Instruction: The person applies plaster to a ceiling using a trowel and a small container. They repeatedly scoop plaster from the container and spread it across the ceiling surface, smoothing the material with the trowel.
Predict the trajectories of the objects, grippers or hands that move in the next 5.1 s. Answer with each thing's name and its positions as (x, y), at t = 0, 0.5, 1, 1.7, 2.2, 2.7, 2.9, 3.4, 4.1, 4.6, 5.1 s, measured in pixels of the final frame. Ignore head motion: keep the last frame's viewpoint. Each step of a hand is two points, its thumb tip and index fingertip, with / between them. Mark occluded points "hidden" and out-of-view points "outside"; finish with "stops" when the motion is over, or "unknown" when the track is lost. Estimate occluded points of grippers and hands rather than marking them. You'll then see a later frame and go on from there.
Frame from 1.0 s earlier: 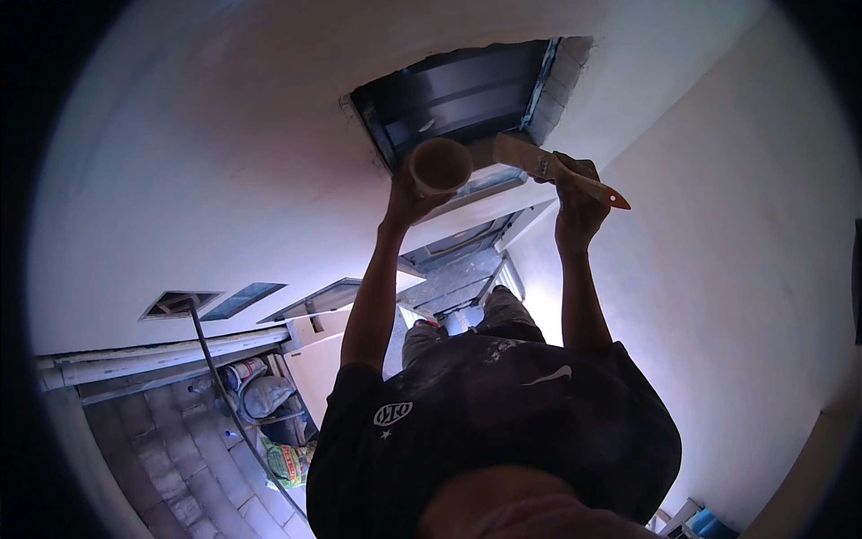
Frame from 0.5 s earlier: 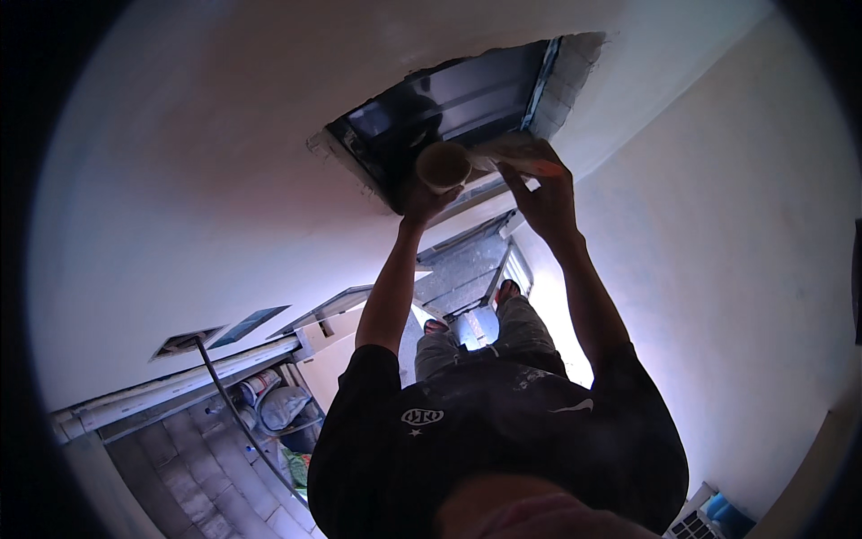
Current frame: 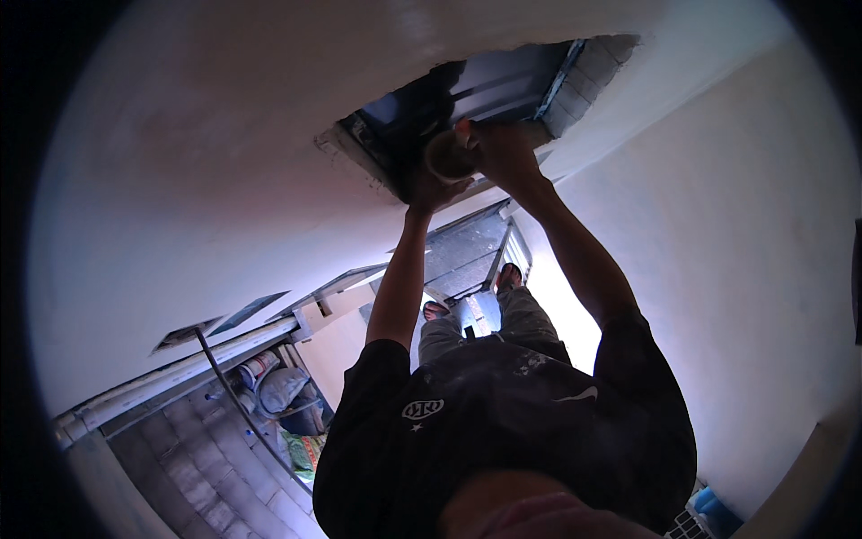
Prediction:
small round cup: (450, 158) (453, 160) (441, 160) (401, 176) (398, 183) (400, 181) (405, 177) (415, 169) (438, 157) (439, 155) (428, 160)
paintbrush with orange-tipped handle: (462, 143) (468, 136) (490, 133) (531, 134) (588, 139) (765, 110) hidden hidden hidden hidden hidden
left hand: (473, 182)/(447, 139) (477, 183)/(450, 139) (459, 179)/(440, 142) (420, 196)/(403, 176) (413, 196)/(399, 184) (419, 195)/(401, 178) (424, 191)/(405, 172) (434, 184)/(412, 161) (453, 178)/(429, 149) (455, 175)/(430, 146) (445, 179)/(417, 151)
right hand: (460, 145)/(468, 135) (462, 144)/(476, 138) (485, 137)/(494, 138) (540, 133)/(530, 130) (596, 138)/(593, 133) (769, 119)/(772, 109) unknown

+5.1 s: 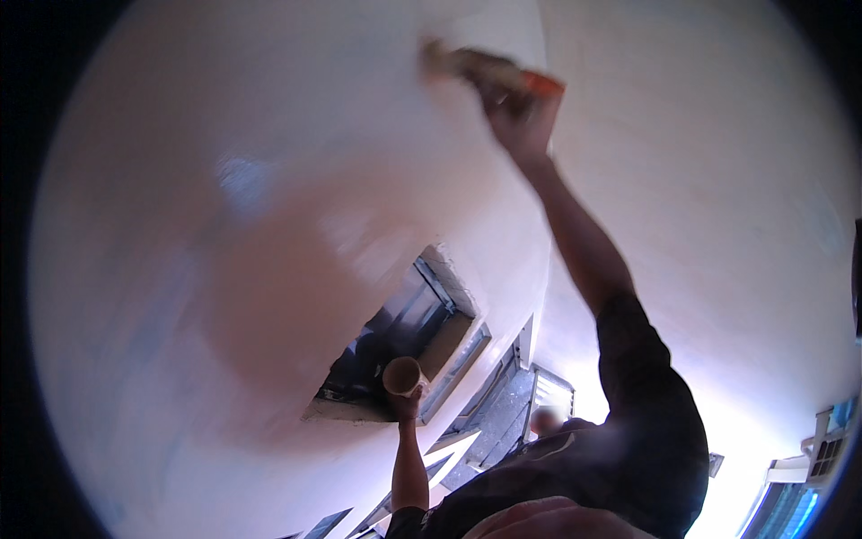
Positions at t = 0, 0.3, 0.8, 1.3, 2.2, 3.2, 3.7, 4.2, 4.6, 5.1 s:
small round cup: (403, 377) (399, 379) (398, 381) (400, 380) (398, 381) (402, 376) (405, 371) (411, 367) stops
paintbrush with orange-tipped handle: (490, 71) (508, 82) (432, 149) (540, 77) (458, 156) (523, 141) (601, 140) (519, 369) (498, 336) (438, 347)
left hand: (421, 386)/(392, 374) (418, 386)/(387, 375) (417, 388)/(388, 378) (418, 386)/(388, 376) (416, 388)/(389, 377) (420, 384)/(397, 373) (423, 379)/(394, 366) (429, 378)/(397, 364) (430, 375)/(404, 358) (434, 376)/(405, 355)
right hand: (475, 85)/(475, 70) (502, 90)/(496, 75) (430, 144)/(427, 127) (540, 81)/(533, 71) (467, 162)/(470, 157) (511, 147)/(512, 141) (595, 140)/(597, 134) (522, 362)/(512, 361) (504, 339)/(498, 337) (435, 352)/(435, 342)

